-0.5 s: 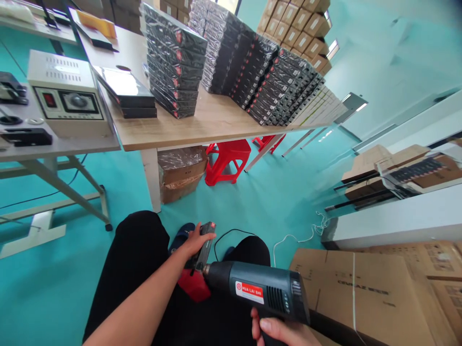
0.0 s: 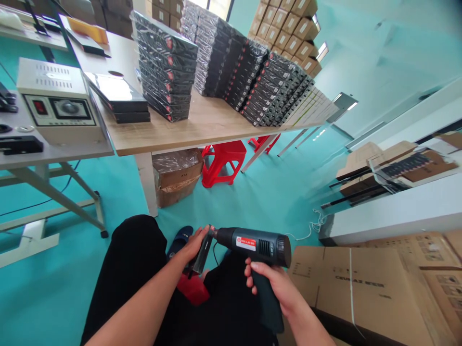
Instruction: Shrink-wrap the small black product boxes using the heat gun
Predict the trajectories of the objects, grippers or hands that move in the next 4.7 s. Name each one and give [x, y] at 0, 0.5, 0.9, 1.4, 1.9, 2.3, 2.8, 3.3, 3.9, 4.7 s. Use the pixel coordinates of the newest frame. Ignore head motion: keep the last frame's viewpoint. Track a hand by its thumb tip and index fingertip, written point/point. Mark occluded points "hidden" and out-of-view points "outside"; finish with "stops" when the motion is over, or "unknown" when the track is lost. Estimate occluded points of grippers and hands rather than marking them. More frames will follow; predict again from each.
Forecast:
dark teal heat gun: [258, 250] [261, 248] [257, 241] [253, 264] [278, 262] [276, 255] [261, 242] [263, 252] [262, 243] [263, 237]
small black product box: [202, 252] [197, 241] [202, 239] [199, 232] [203, 236] [205, 244] [203, 246] [204, 237] [205, 244] [203, 244]
left hand: [203, 230]/[206, 229] [197, 225]/[205, 229] [196, 223]/[206, 229] [192, 220]/[203, 222] [196, 221]/[208, 226] [203, 227]/[211, 235] [204, 228]/[212, 237] [199, 222]/[209, 228] [203, 226]/[212, 234] [204, 226]/[212, 233]
right hand: [254, 262]/[247, 261] [262, 267]/[253, 266] [255, 260]/[246, 258] [257, 282]/[248, 278] [275, 273]/[264, 270] [275, 265]/[265, 262] [261, 262]/[251, 259] [260, 273]/[251, 269] [260, 267]/[250, 262] [262, 252]/[253, 250]

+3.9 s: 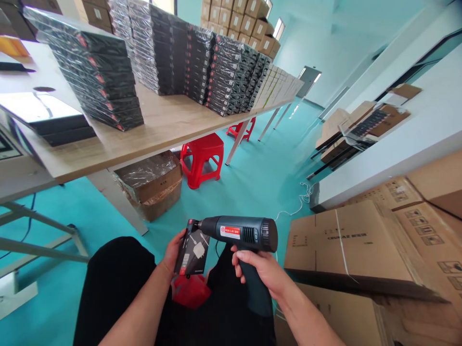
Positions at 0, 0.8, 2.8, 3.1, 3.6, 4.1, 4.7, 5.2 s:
dark teal heat gun: [243, 235] [242, 228] [247, 249] [241, 248] [229, 259] [249, 248] [262, 256] [256, 264]
small black product box: [193, 250] [191, 250] [180, 236] stops
left hand: [188, 233]/[198, 237] [188, 232]/[199, 236] [166, 228]/[177, 227] [169, 228]/[179, 230] [173, 228]/[181, 231] [170, 230]/[181, 232] [174, 237]/[180, 229] [174, 239]/[179, 231]
right hand: [242, 259]/[234, 256] [242, 243]/[235, 243] [244, 270]/[236, 269] [239, 271]/[231, 268] [234, 280]/[226, 277] [251, 264]/[242, 263] [263, 271]/[253, 269] [259, 283]/[248, 282]

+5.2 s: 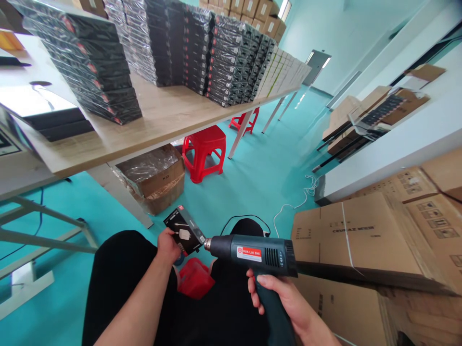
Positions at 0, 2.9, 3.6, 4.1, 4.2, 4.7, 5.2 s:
dark teal heat gun: [258, 257] [247, 273] [262, 239] [249, 227] [241, 235] [232, 242] [240, 226]
small black product box: [185, 231] [185, 238] [191, 242] [191, 244] [191, 245] [187, 235] [191, 236]
left hand: [177, 231]/[182, 224] [175, 225]/[184, 221] [187, 226]/[204, 227] unknown
right hand: [261, 275]/[250, 274] [252, 296]/[243, 293] [264, 251]/[254, 250] [251, 242]/[241, 243] [245, 257]/[235, 256] [238, 258]/[230, 256] [239, 244]/[231, 243]

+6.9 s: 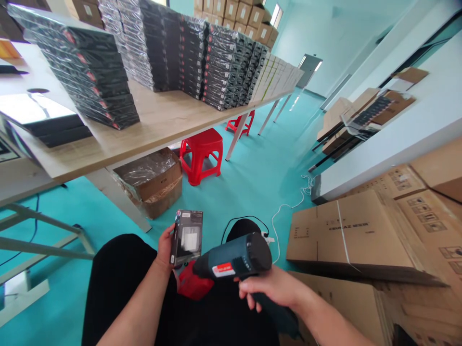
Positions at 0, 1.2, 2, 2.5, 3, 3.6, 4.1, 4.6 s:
dark teal heat gun: [237, 261] [236, 243] [227, 244] [249, 237] [256, 249] [248, 258] [253, 249] [255, 240]
small black product box: [187, 238] [179, 231] [181, 230] [184, 230] [179, 232] [182, 234] [190, 245] [193, 253]
left hand: [177, 225]/[189, 223] [171, 224]/[181, 227] [170, 225]/[180, 226] [171, 226]/[181, 224] [173, 235]/[176, 227] [171, 233]/[175, 228] [184, 235]/[185, 237] [188, 238]/[190, 240]
right hand: [242, 281]/[236, 279] [236, 262]/[228, 259] [227, 262]/[221, 260] [250, 252]/[240, 251] [258, 267]/[248, 266] [249, 279]/[240, 277] [258, 268]/[246, 267] [257, 254]/[246, 253]

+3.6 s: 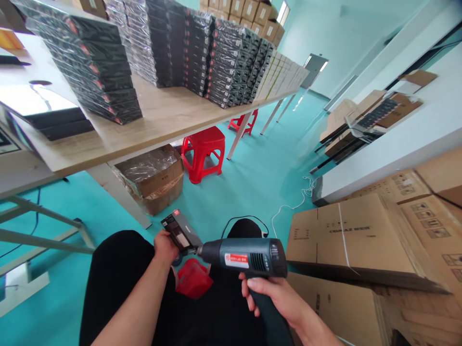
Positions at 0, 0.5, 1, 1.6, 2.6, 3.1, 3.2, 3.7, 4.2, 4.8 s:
dark teal heat gun: [248, 259] [253, 250] [255, 241] [260, 248] [249, 237] [250, 261] [255, 254] [240, 257] [248, 252] [268, 241]
small black product box: [181, 232] [189, 244] [192, 252] [195, 232] [187, 241] [176, 230] [180, 229] [180, 231] [176, 231] [195, 228]
left hand: [171, 230]/[175, 226] [184, 234]/[185, 235] [188, 236]/[189, 238] [187, 236]/[188, 223] [181, 236]/[183, 228] [169, 219]/[185, 221] [171, 218]/[186, 222] [184, 222]/[177, 217] [177, 221]/[181, 220] [187, 236]/[193, 224]
right hand: [248, 280]/[240, 277] [258, 269]/[246, 268] [257, 255]/[246, 254] [259, 265]/[250, 264] [251, 256]/[242, 252] [255, 283]/[246, 280] [260, 275]/[250, 272] [242, 278]/[233, 277] [252, 271]/[242, 270] [271, 256]/[260, 254]

